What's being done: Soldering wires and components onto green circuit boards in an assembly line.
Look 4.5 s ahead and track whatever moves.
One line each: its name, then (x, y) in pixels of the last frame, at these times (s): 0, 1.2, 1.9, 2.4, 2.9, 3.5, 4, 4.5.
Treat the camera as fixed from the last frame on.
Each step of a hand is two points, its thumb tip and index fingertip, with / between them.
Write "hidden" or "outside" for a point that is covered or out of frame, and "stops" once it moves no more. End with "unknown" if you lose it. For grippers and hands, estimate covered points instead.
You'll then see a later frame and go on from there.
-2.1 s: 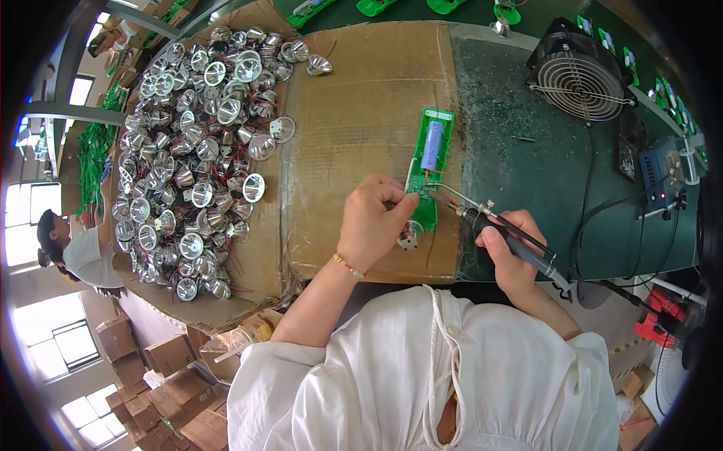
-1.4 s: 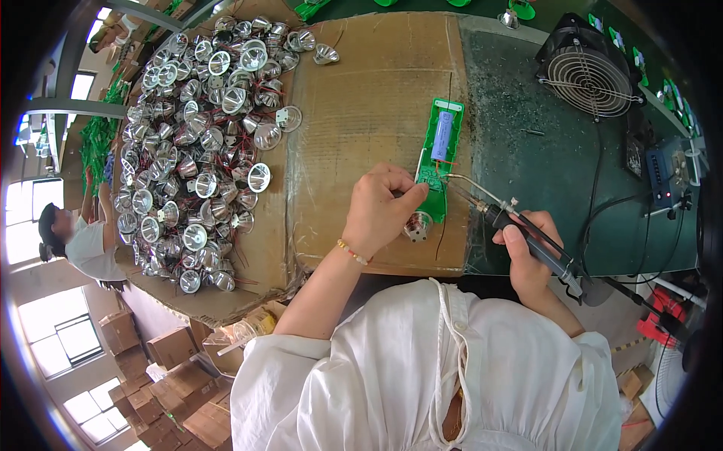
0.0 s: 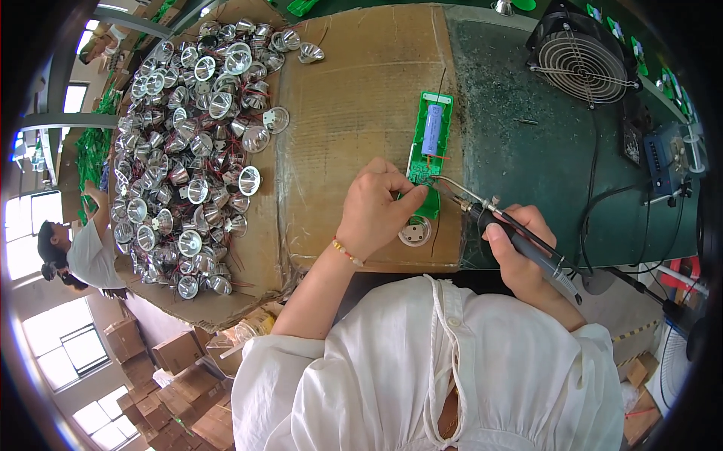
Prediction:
soldering iron with solder feeder: (514, 237) (551, 200) (541, 208) (542, 203) (551, 193) (557, 200) (528, 204) (534, 198)
green circuit board housing with battery: (428, 153) (427, 154) outside outside stops
green circuit board housing with battery: hidden outside outside outside (435, 102) (432, 118) stops
silver reflector cup with wires: (415, 230) (443, 214) outside outside outside stops
left hand: (420, 188)/(410, 191) (395, 195)/(392, 191) outside outside (417, 152)/(406, 158) (338, 46)/(333, 52) (421, 159)/(413, 160) (422, 155)/(414, 162)
right hand: (488, 226)/(498, 219) (539, 189)/(543, 184) (519, 202)/(535, 194) (521, 196)/(532, 190) (540, 185)/(543, 183) (542, 182)/(544, 179) (501, 189)/(508, 184) (512, 182)/(519, 177)

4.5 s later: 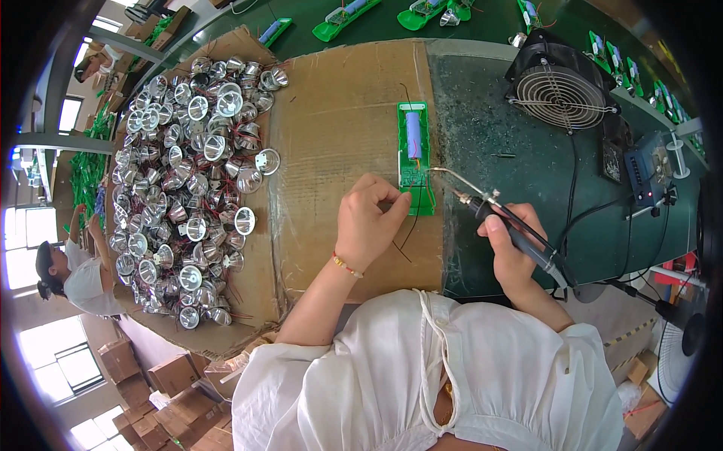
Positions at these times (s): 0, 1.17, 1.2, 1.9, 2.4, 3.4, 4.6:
soldering iron with solder feeder: (511, 231) (516, 237) (513, 237) (516, 230) (513, 227) (517, 221) (523, 218)
green circuit board housing with battery: (415, 158) (415, 158) (415, 158) (415, 158) (415, 158) (415, 158) outside
silver reflector cup with wires: (378, 220) (378, 220) (378, 220) (378, 220) (378, 220) (391, 227) (391, 20)
left hand: (405, 194)/(398, 200) (387, 233)/(391, 221) (388, 230)/(392, 219) (394, 228)/(388, 213) (398, 232)/(394, 220) (402, 196)/(394, 201) (441, 19)/(437, 17)
right hand: (489, 218)/(496, 212) (493, 226)/(500, 222) (491, 225)/(497, 221) (495, 216)/(499, 214) (493, 215)/(497, 213) (496, 204)/(499, 202) (501, 209)/(513, 205)

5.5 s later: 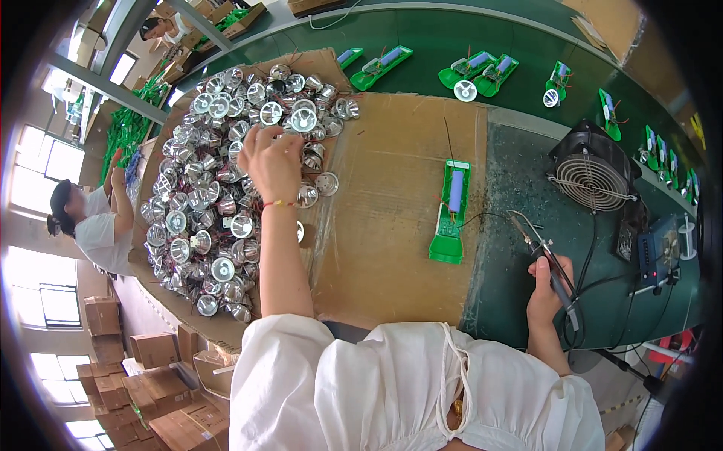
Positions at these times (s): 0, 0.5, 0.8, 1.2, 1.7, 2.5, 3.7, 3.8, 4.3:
soldering iron with solder feeder: (550, 274) (519, 288) (516, 286) (518, 286) (518, 291) (518, 280) (541, 280) (539, 279) (537, 285)
green circuit board housing with battery: (452, 211) (452, 211) (452, 211) (452, 211) (452, 211) (452, 211) (461, 111) (458, 96) (468, 50)
silver reflector cup with wires: hidden (424, 268) hidden hidden hidden hidden (460, 156) (455, 140) (440, 75)
left hand: (298, 138)/(294, 138) (425, 238)/(422, 238) (443, 237)/(435, 240) (442, 235)/(434, 240) (444, 235)/(435, 238) (443, 235)/(433, 239) (438, 146)/(432, 153) (434, 122)/(428, 129) (474, 89)/(467, 90)
right hand: (543, 258)/(546, 256) (503, 278)/(512, 274) (498, 274)/(507, 271) (502, 273)/(509, 270) (503, 278)/(509, 274) (497, 264)/(504, 262) (529, 266)/(532, 265) (526, 266)/(530, 265) (517, 274)/(525, 272)

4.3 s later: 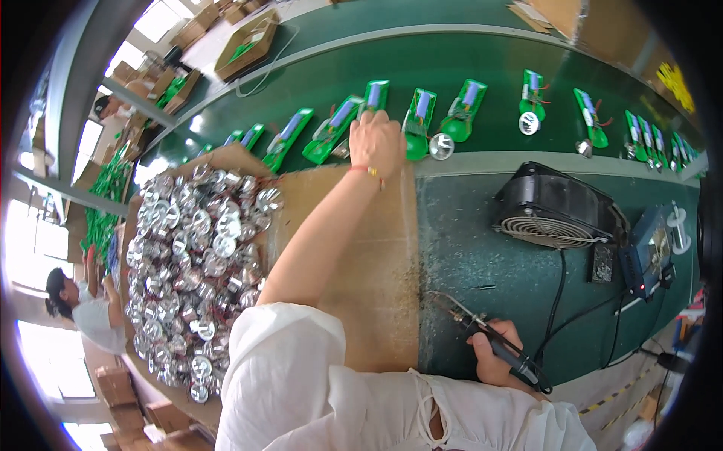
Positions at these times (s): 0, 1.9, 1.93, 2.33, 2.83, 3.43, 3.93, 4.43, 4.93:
soldering iron with solder feeder: (497, 342) (461, 356) (461, 355) (458, 351) (453, 346) (459, 348) (460, 351) (461, 352) (482, 343)
green circuit board housing with battery: (374, 101) (418, 122) stops
green circuit board housing with battery: (418, 124) (418, 124) (418, 124) (418, 124) (418, 124) (418, 124) (418, 124) (418, 124) (374, 299)
silver reflector cup with wires: (341, 150) (390, 155) stops
left hand: (398, 137)/(391, 139) (371, 316)/(366, 319) (371, 316)/(366, 318) (368, 315)/(365, 319) (366, 314)/(363, 316) (365, 315)/(362, 318) (369, 321)/(366, 321) stops
right hand: (474, 335)/(483, 330) (437, 346)/(447, 341) (437, 345)/(447, 341) (433, 342)/(444, 335) (430, 337)/(440, 332) (440, 338)/(448, 332) (439, 344)/(448, 336) (444, 343)/(452, 338) (467, 334)/(473, 329)

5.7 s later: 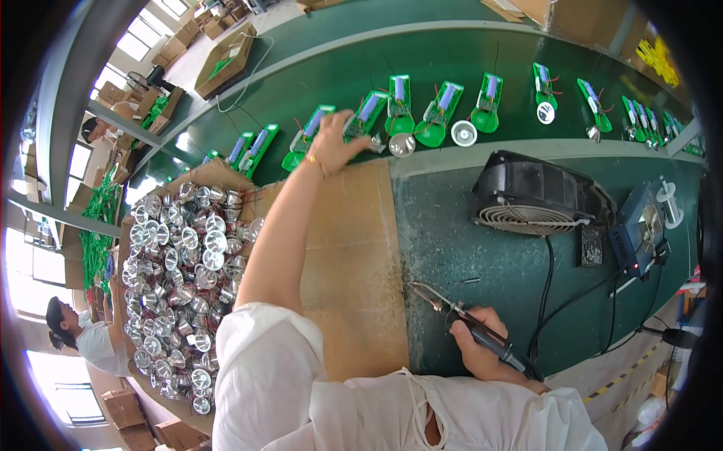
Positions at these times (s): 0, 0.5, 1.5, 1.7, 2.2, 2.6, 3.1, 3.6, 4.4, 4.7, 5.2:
soldering iron with solder feeder: (477, 329) (486, 315) (476, 331) (454, 349) (442, 347) (439, 344) (457, 342) (442, 341) (443, 341) (444, 340) (437, 338)
silver reflector cup with wires: (258, 229) (258, 229) (306, 341) hidden hidden hidden hidden hidden hidden hidden hidden
left hand: (364, 139)/(350, 108) (363, 298)/(328, 266) (330, 321)/(328, 308) (343, 321)/(337, 322) (356, 317)/(349, 318) (355, 319)/(348, 320) (354, 318)/(348, 319) (354, 317)/(347, 319) (355, 319)/(349, 322) (351, 312)/(347, 315) (352, 309)/(349, 316)
right hand: (453, 323)/(464, 318) (470, 308)/(477, 306) (460, 323)/(468, 316) (431, 346)/(441, 337) (419, 339)/(429, 333) (416, 337)/(426, 332) (431, 331)/(439, 325) (420, 332)/(428, 328) unknown

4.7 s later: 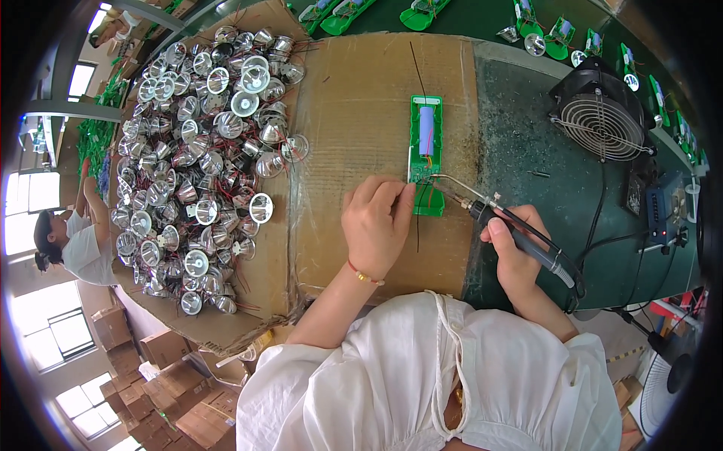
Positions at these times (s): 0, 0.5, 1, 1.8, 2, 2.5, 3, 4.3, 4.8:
soldering iron with solder feeder: (514, 233) (508, 228) (516, 230) (530, 227) (529, 233) (541, 218) (544, 222) (521, 244) (517, 249)
green circuit board housing with battery: (426, 156) (426, 156) (426, 156) (503, 16) (521, 14) stops
green circuit board housing with battery: (425, 11) (425, 11) (425, 11) (425, 11) outside (433, 167) stops
silver reflector cup with wires: hidden hidden hidden (499, 55) (501, 32) stops
silver reflector cup with wires: hidden hidden hidden hidden hidden (271, 131) (266, 121) (400, 241) hidden
left hand: (407, 185)/(401, 190) (409, 183)/(404, 190) (409, 184)/(405, 192) (480, 24)/(466, 22) (447, 27)/(435, 3) (421, 189)/(387, 156) (283, 131)/(279, 126) (411, 201)/(404, 204) (419, 203)/(415, 200)
right hand: (493, 219)/(499, 216) (486, 212)/(492, 212) (496, 216)/(501, 212) (511, 215)/(520, 212) (507, 217)/(517, 214) (527, 206)/(530, 204) (530, 202)/(530, 201) (501, 228)/(504, 227) (499, 235)/(502, 231)

